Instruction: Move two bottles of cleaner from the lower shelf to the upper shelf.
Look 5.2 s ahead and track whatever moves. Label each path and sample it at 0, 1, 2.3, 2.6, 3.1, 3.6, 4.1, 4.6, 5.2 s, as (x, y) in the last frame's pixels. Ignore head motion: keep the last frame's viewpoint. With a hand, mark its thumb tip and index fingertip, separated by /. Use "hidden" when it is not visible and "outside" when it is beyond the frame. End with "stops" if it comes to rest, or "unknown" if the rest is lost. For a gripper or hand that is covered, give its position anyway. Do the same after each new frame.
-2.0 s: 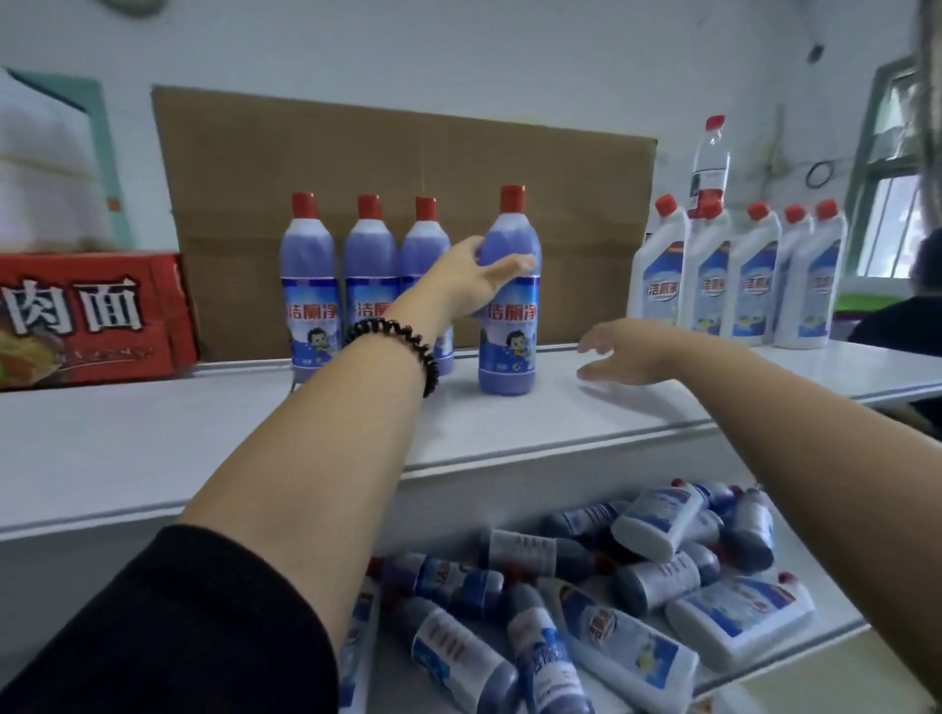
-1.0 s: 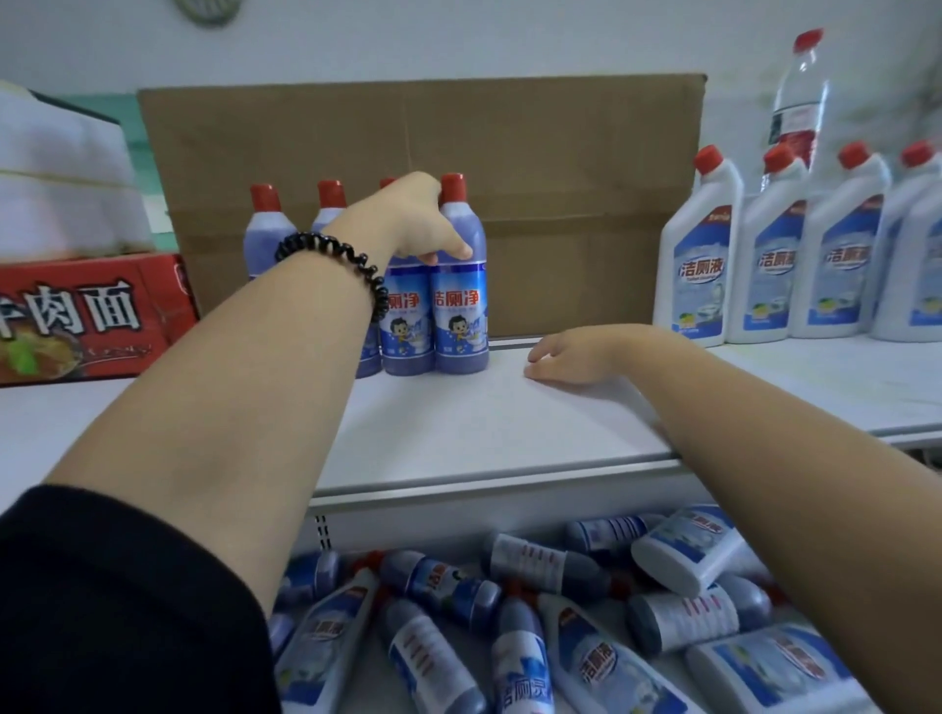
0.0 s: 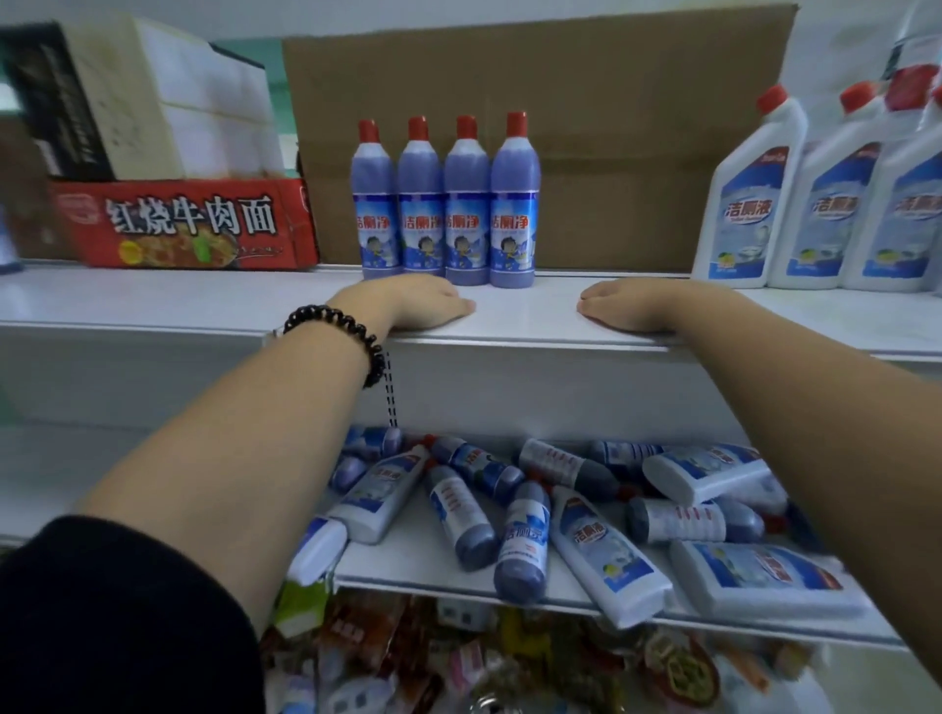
white angled-neck cleaner bottle: (315, 551) (315, 551) (309, 530) (265, 504) (213, 487) (153, 487) outside outside (232, 183)
purple cleaner bottle with red cap: (347, 473) (347, 473) (318, 461) (318, 477) (303, 491) (270, 473) (189, 413) (223, 281) (401, 197)
left hand: (474, 298)/(458, 300) (239, 457)/(264, 397) (296, 492)/(277, 503) (255, 466)/(236, 482) (203, 454)/(197, 462) (146, 438)/(146, 459) outside outside (219, 88)/(256, 133)
right hand: (581, 300)/(582, 296) (314, 494)/(335, 444) (317, 464)/(339, 461) (294, 471)/(322, 472) (257, 497)/(274, 494) (208, 464)/(219, 488) (9, 432)/(101, 436) outside/(130, 284) (286, 184)/(354, 193)

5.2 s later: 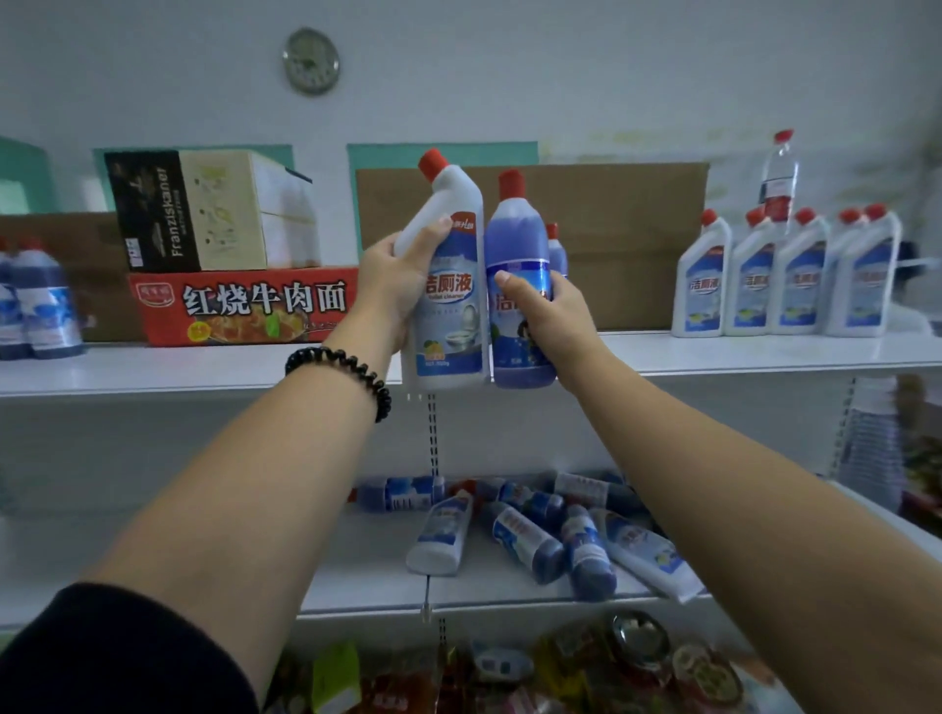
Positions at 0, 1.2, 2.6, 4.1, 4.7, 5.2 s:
white angled-neck cleaner bottle: (446, 277) (388, 307) (439, 290) (740, 287) stops
purple cleaner bottle with red cap: (518, 283) (441, 290) hidden hidden hidden hidden
left hand: (452, 223)/(444, 245) (386, 251)/(378, 260) (431, 253)/(421, 260) (840, 244)/(814, 244) (837, 246)/(811, 235) (806, 292)/(794, 244)
right hand: (494, 277)/(507, 281) (422, 300)/(445, 290) (503, 357)/(515, 364) (878, 332)/(881, 338) (870, 336)/(873, 343) (877, 344)/(876, 346)

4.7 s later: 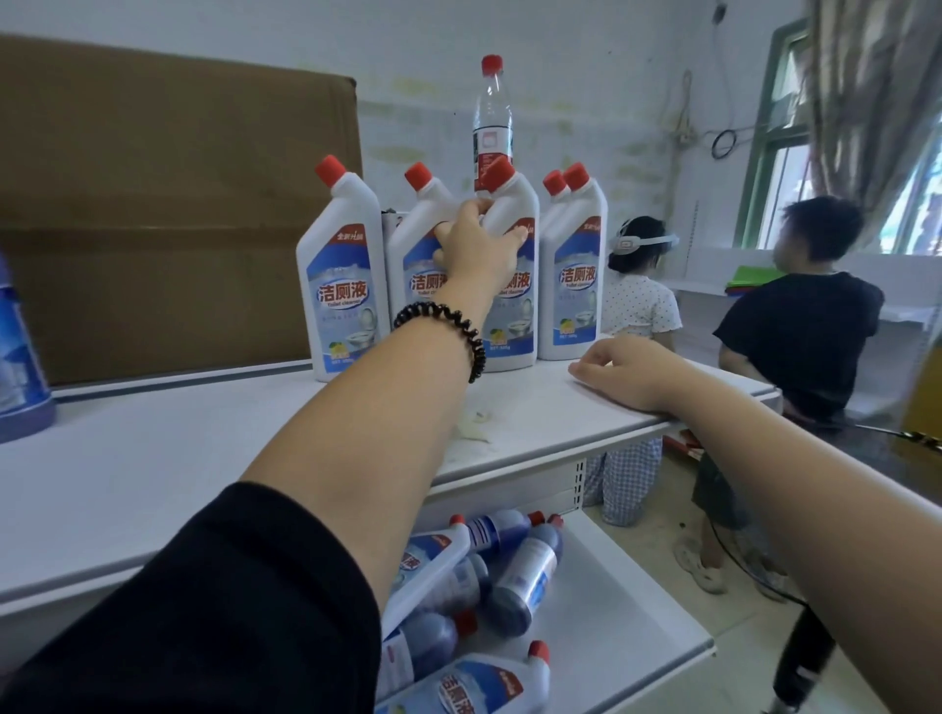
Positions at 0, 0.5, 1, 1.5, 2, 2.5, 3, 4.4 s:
white angled-neck cleaner bottle: (505, 268) (506, 274) (422, 282) stops
left hand: (525, 227)/(495, 208) (488, 299)/(469, 222) (362, 446)/(343, 451) outside unknown
right hand: (567, 364)/(579, 368) (570, 381)/(577, 377) (448, 438)/(466, 443) (16, 616)/(100, 542) unknown

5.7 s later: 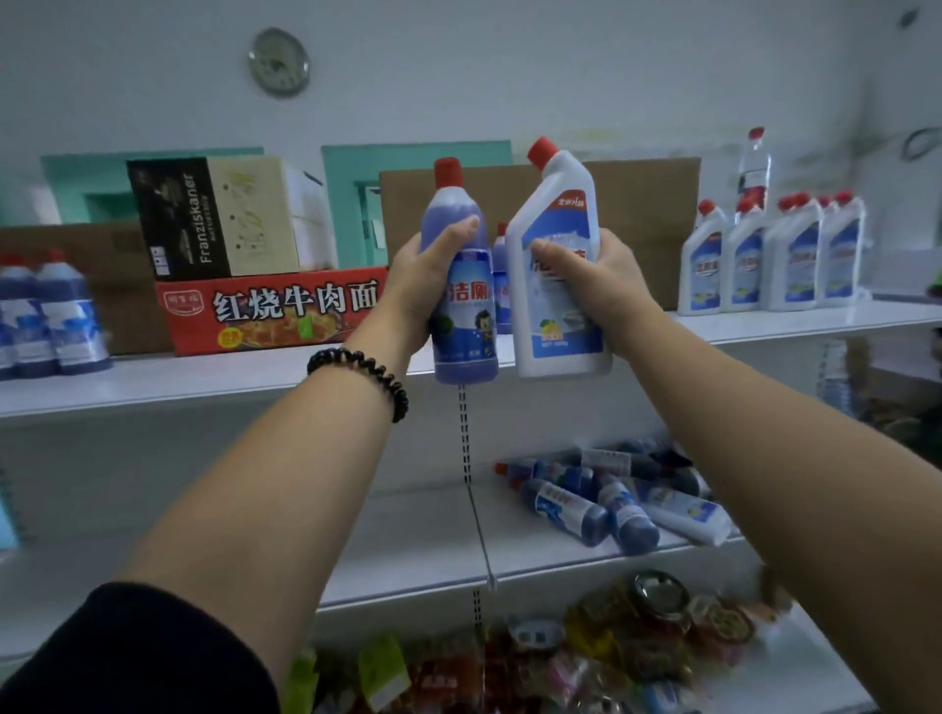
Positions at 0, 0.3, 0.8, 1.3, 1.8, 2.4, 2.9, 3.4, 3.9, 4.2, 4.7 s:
purple cleaner bottle with red cap: (458, 275) (528, 257) (537, 282) (513, 281) stops
white angled-neck cleaner bottle: (556, 268) (649, 252) (657, 269) (635, 269) (635, 267) (641, 265) (674, 262) (763, 256) (781, 255) stops
left hand: (482, 230)/(477, 241) (554, 213)/(529, 226) (562, 245)/(524, 234) (530, 254)/(514, 243) (519, 254)/(503, 240) (589, 332)/(578, 339) (633, 333)/(630, 332) (691, 310)/(666, 309) (696, 314)/(666, 315) (691, 316)/(662, 321) (692, 317)/(665, 322)
right hand: (533, 245)/(550, 241) (626, 232)/(639, 226) (640, 254)/(647, 254) (619, 257)/(628, 254) (618, 261)/(629, 251) (620, 262)/(630, 251) (652, 279)/(660, 260) (740, 269)/(744, 247) (757, 266)/(769, 245) (757, 266)/(773, 244) (760, 273)/(779, 247)

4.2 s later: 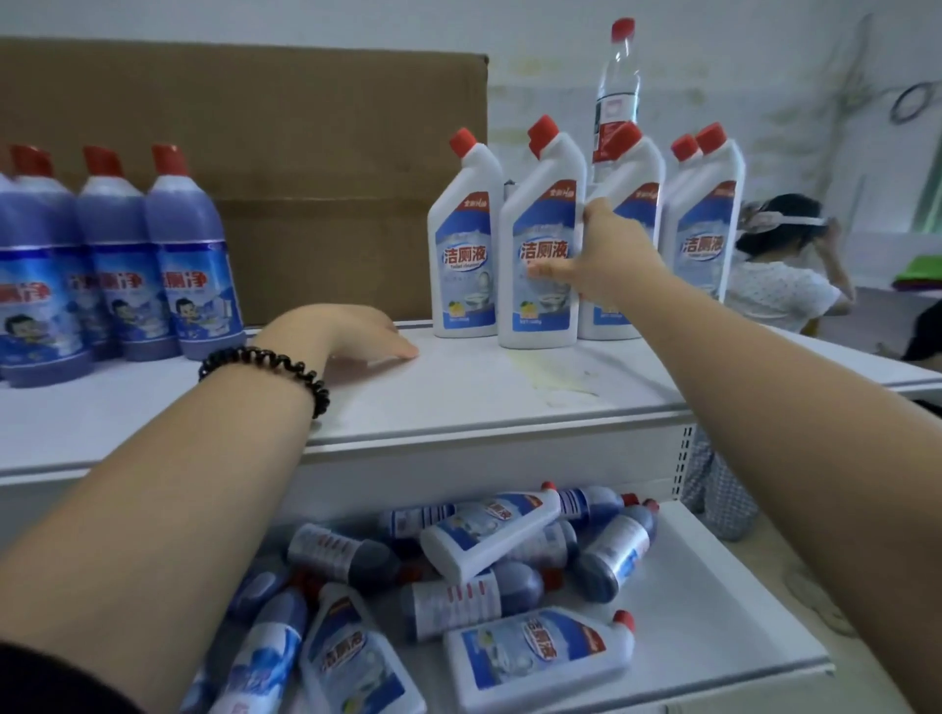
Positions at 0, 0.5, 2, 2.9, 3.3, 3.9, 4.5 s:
white angled-neck cleaner bottle: (540, 240) (539, 240) (484, 306) stops
dark blue bottle with white label: (265, 655) (265, 655) (265, 655) (265, 655) (265, 655) (265, 655) (254, 684)
left hand: (416, 344)/(395, 344) (413, 346)/(395, 347) (381, 367)/(366, 363) (140, 567)/(158, 493) (18, 702)/outside (141, 622)/(145, 637) (181, 615)/(163, 634)
right hand: (529, 259)/(573, 219) (536, 273)/(581, 225) (522, 354)/(557, 360) (337, 560)/(379, 518) (286, 664)/(328, 644) (245, 655)/(271, 655) (212, 668)/(288, 645)

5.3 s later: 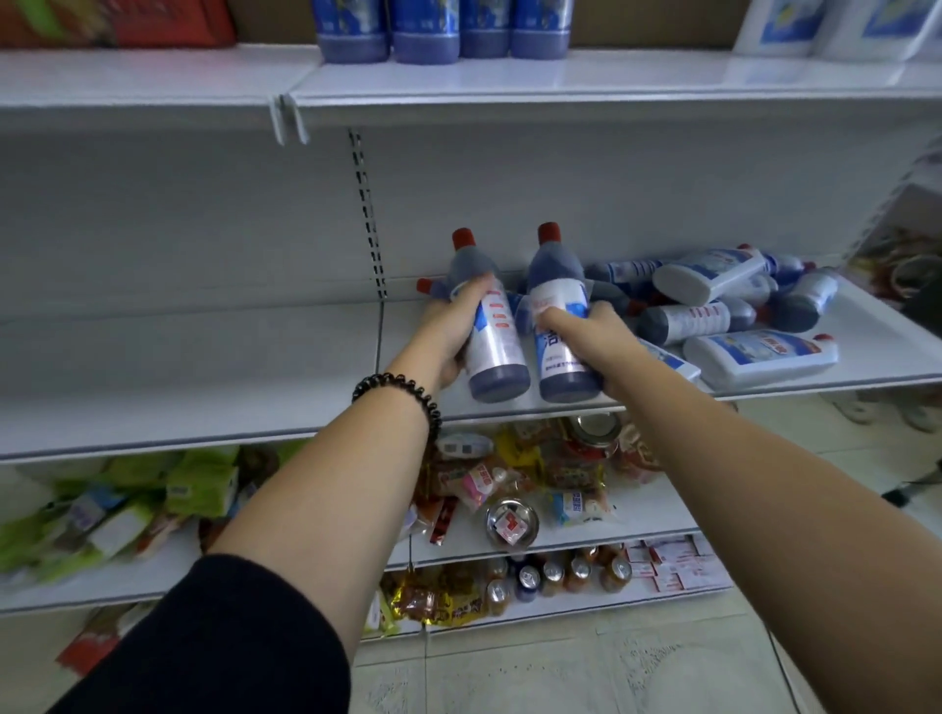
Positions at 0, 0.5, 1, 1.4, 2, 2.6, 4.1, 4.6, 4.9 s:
dark blue bottle with white label: (487, 319) (528, 367) (495, 380) hidden hidden hidden outside outside outside
dark blue bottle with white label: (561, 317) (632, 348) (668, 323) (23, 16) hidden outside outside outside outside
left hand: (499, 275)/(486, 304) (541, 288)/(546, 335) (534, 205)/(522, 270) unknown
right hand: (535, 314)/(566, 318) (619, 303)/(597, 312) (659, 249)/(577, 264) unknown

